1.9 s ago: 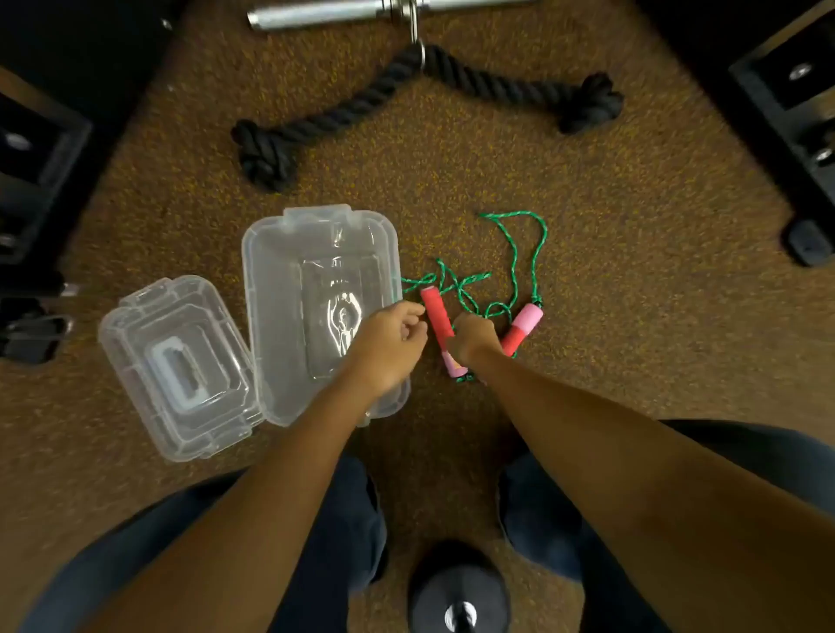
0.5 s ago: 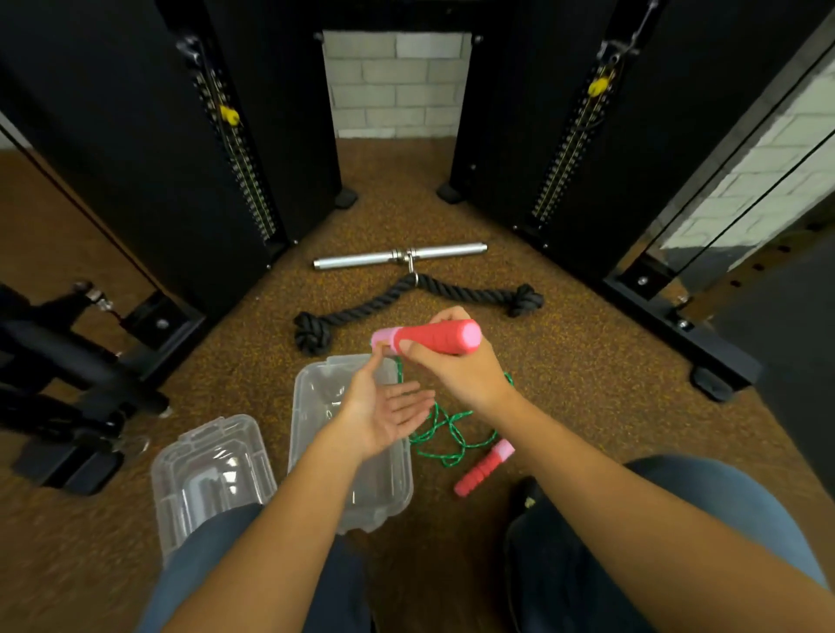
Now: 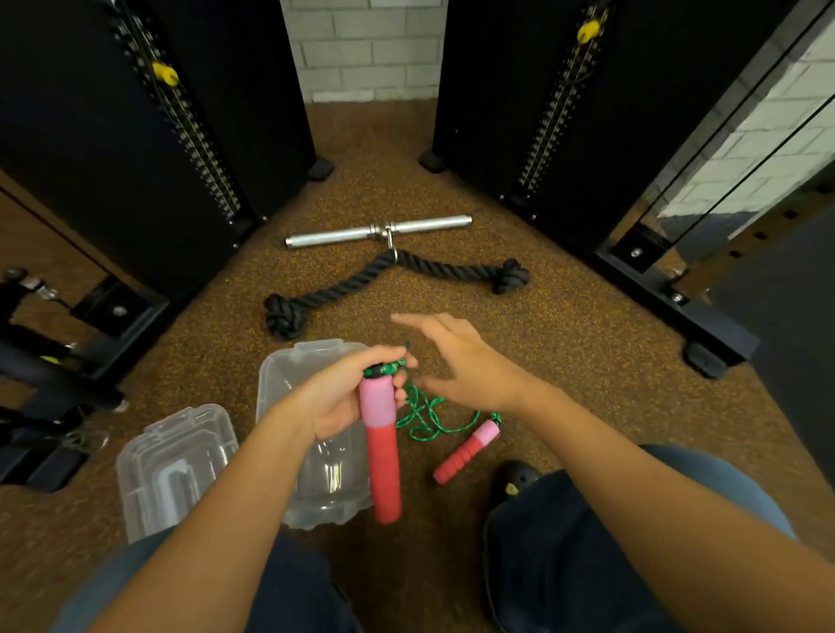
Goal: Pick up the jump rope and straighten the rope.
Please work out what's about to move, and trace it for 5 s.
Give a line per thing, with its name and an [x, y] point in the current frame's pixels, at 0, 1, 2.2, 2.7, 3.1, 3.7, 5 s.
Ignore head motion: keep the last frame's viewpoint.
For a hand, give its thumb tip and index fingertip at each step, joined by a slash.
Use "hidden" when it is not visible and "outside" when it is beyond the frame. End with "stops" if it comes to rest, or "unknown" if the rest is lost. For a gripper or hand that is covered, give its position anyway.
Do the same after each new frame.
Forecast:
green jump rope with red and pink handles: [398, 418] [437, 374] [458, 394] [461, 375] [465, 375] [438, 394] [441, 399]
left hand: [411, 347]/[421, 363] [378, 313]/[379, 341] [485, 367]/[472, 332] [432, 328]/[437, 288] [415, 338]/[425, 366] [426, 345]/[435, 338] [437, 366]/[446, 370]
right hand: [417, 380]/[394, 323] [469, 289]/[480, 302] [426, 276]/[432, 304] [472, 243]/[473, 205] [542, 253]/[549, 247] [436, 315]/[438, 313] [422, 355]/[411, 337]

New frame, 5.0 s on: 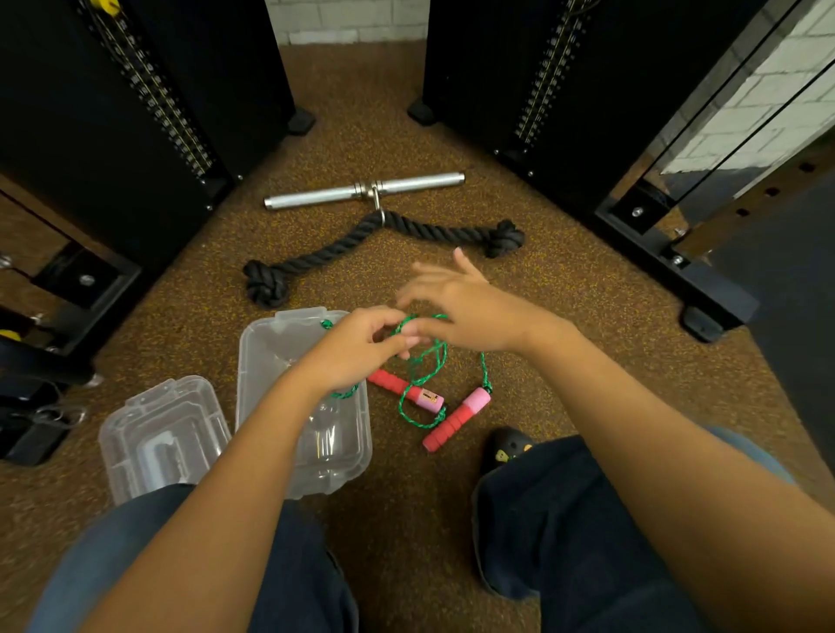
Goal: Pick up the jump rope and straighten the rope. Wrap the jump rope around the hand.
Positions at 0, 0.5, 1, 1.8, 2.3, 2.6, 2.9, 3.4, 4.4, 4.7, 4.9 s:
green jump rope with red and pink handles: [424, 372] [427, 350] [424, 347] [426, 346] [419, 366] [431, 350] [454, 360] [399, 353] [399, 361] [398, 375] [397, 372]
left hand: [419, 337]/[429, 341] [351, 316]/[384, 290] [373, 306]/[387, 315] [385, 298]/[400, 324] [369, 249]/[394, 252] [436, 317]/[443, 325] [402, 342]/[405, 366] [338, 218]/[364, 229] [414, 283]/[445, 287] [395, 287]/[434, 332] [410, 308]/[428, 346]
right hand: [403, 325]/[392, 306] [476, 243]/[482, 253] [502, 244]/[512, 251] [520, 171]/[510, 191] [390, 319]/[401, 332] [448, 187]/[422, 207] [538, 143]/[522, 133] [393, 379]/[387, 381] [409, 268]/[396, 248] [396, 282]/[411, 313] [390, 293]/[399, 310]

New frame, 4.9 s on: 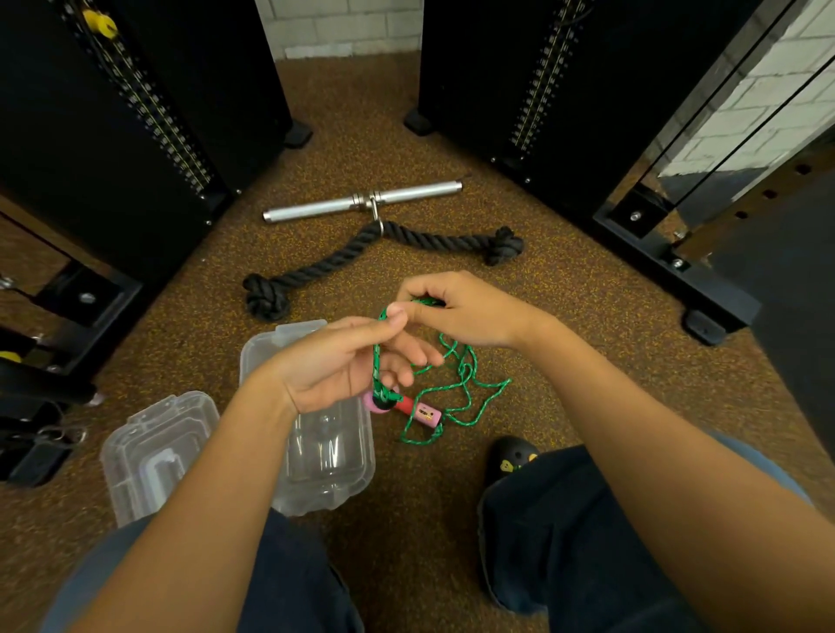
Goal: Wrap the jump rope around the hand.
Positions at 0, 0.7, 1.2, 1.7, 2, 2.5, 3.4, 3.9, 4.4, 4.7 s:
green jump rope with red and pink handles: [398, 389] [392, 360] [414, 370] [388, 348] [380, 351] [409, 371] [415, 363] [362, 328] [414, 355] [377, 329]
left hand: [409, 325]/[429, 362] [332, 254]/[376, 239] [401, 277]/[467, 355] [338, 239]/[394, 222] [365, 265]/[399, 256] [380, 255]/[478, 343] [386, 269]/[481, 354] [321, 248]/[353, 230] [399, 269]/[481, 349] [347, 250]/[398, 242]
right hand: [389, 308]/[399, 324] [399, 337]/[414, 346] [390, 325]/[432, 303] [389, 318]/[400, 325] [384, 340]/[387, 337] [398, 264]/[437, 297] [391, 276]/[437, 303] [379, 317]/[398, 348] [397, 274]/[429, 288] [388, 305]/[389, 319]

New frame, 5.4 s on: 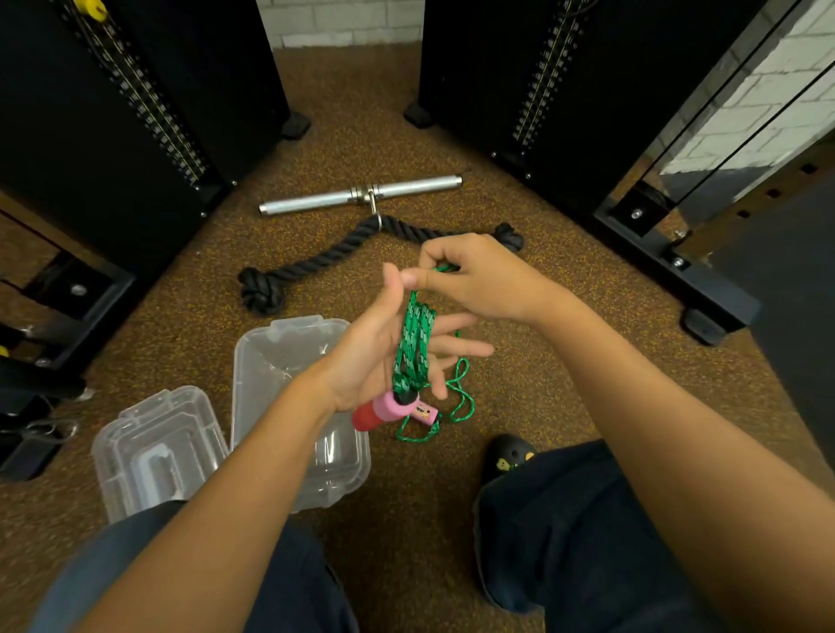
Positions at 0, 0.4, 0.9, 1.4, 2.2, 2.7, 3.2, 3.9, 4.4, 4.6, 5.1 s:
green jump rope with red and pink handles: [411, 359] [369, 322] [409, 354] [328, 302] [393, 343] [389, 349] [378, 332] [384, 348] [391, 332] [358, 312] [425, 345]
left hand: [387, 272]/[478, 322] [326, 230]/[400, 232] [395, 265]/[477, 311] [269, 238]/[301, 215] [372, 253]/[380, 298] [385, 275]/[367, 308] [387, 279]/[394, 286] [392, 299]/[372, 322] [378, 254]/[390, 273] [322, 245]/[342, 245] [399, 267]/[458, 306]
right hand: [394, 276]/[429, 289] [390, 300]/[413, 336] [387, 313]/[411, 303] [409, 319]/[431, 337] [402, 291]/[420, 316] [377, 290]/[357, 310] [389, 288]/[391, 291] [393, 294]/[379, 281] [398, 297]/[396, 311] [387, 320]/[404, 340] [383, 326]/[416, 296]

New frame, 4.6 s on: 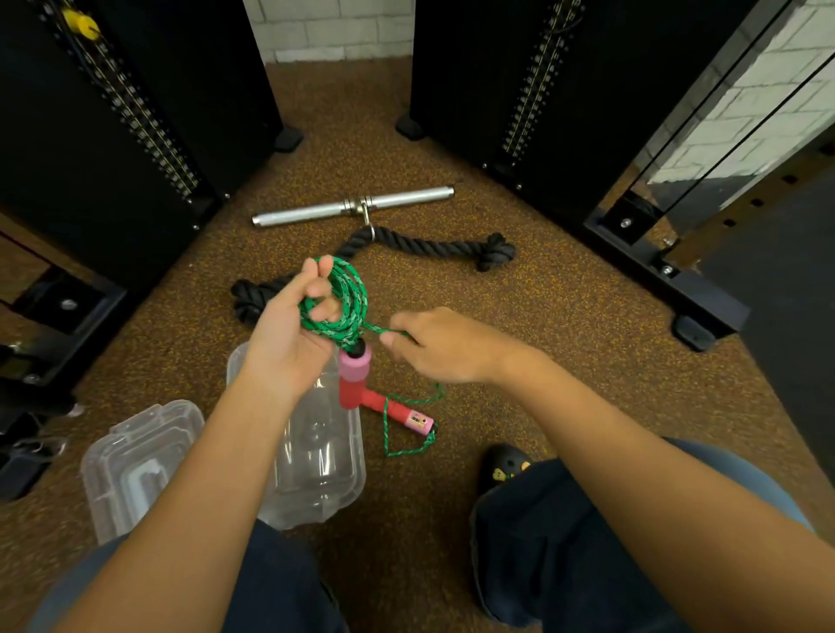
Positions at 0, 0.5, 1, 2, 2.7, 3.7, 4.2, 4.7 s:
green jump rope with red and pink handles: [350, 326] [417, 359] [385, 334] [412, 369] [379, 330] [403, 342] [359, 319] [402, 331]
left hand: [313, 260]/[333, 260] [390, 282]/[449, 318] [352, 261]/[378, 275] [416, 294]/[401, 342] [348, 253]/[376, 256] [405, 285]/[402, 318] [355, 276]/[356, 263] [456, 347]/[439, 340]
right hand: [378, 334]/[396, 353] [374, 341]/[407, 310] [395, 303]/[387, 327] [393, 283]/[415, 315] [399, 345]/[408, 344] [400, 269]/[420, 299] [395, 350]/[399, 353] [411, 336]/[417, 323]

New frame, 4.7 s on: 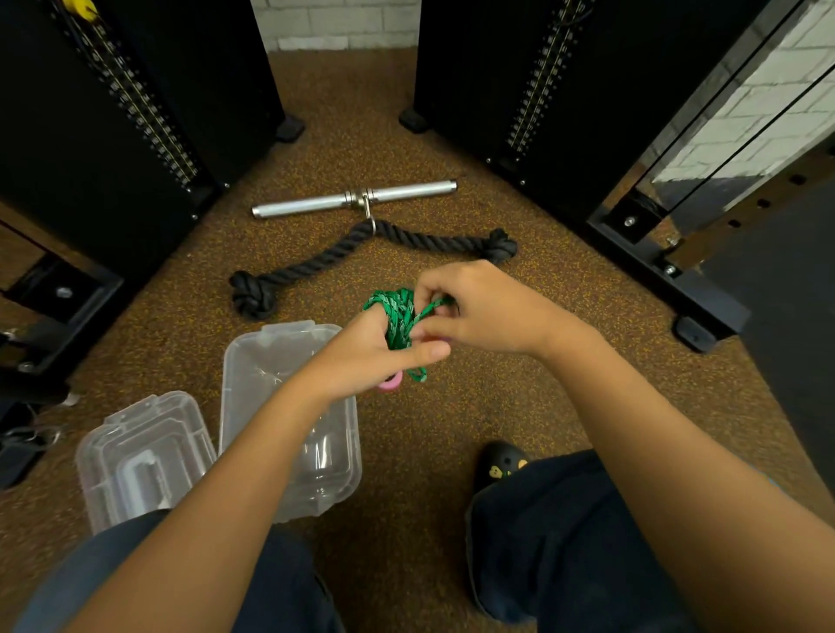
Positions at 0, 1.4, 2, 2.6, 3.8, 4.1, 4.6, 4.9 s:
green jump rope with red and pink handles: [402, 326] [392, 369] [404, 341] [428, 303] [406, 321] [405, 317] [399, 333] [399, 333]
left hand: [457, 344]/[440, 336] [415, 328]/[421, 338] [423, 302]/[413, 292] [399, 309]/[414, 316] [439, 317]/[415, 281] [404, 292]/[385, 264] [389, 282]/[396, 273] [391, 289]/[396, 272]
right hand: [411, 331]/[418, 318] [370, 286]/[373, 321] [375, 274]/[395, 290] [418, 214]/[430, 252] [400, 245]/[410, 266] [399, 237]/[403, 264] [361, 283]/[371, 297] [375, 283]/[374, 282]

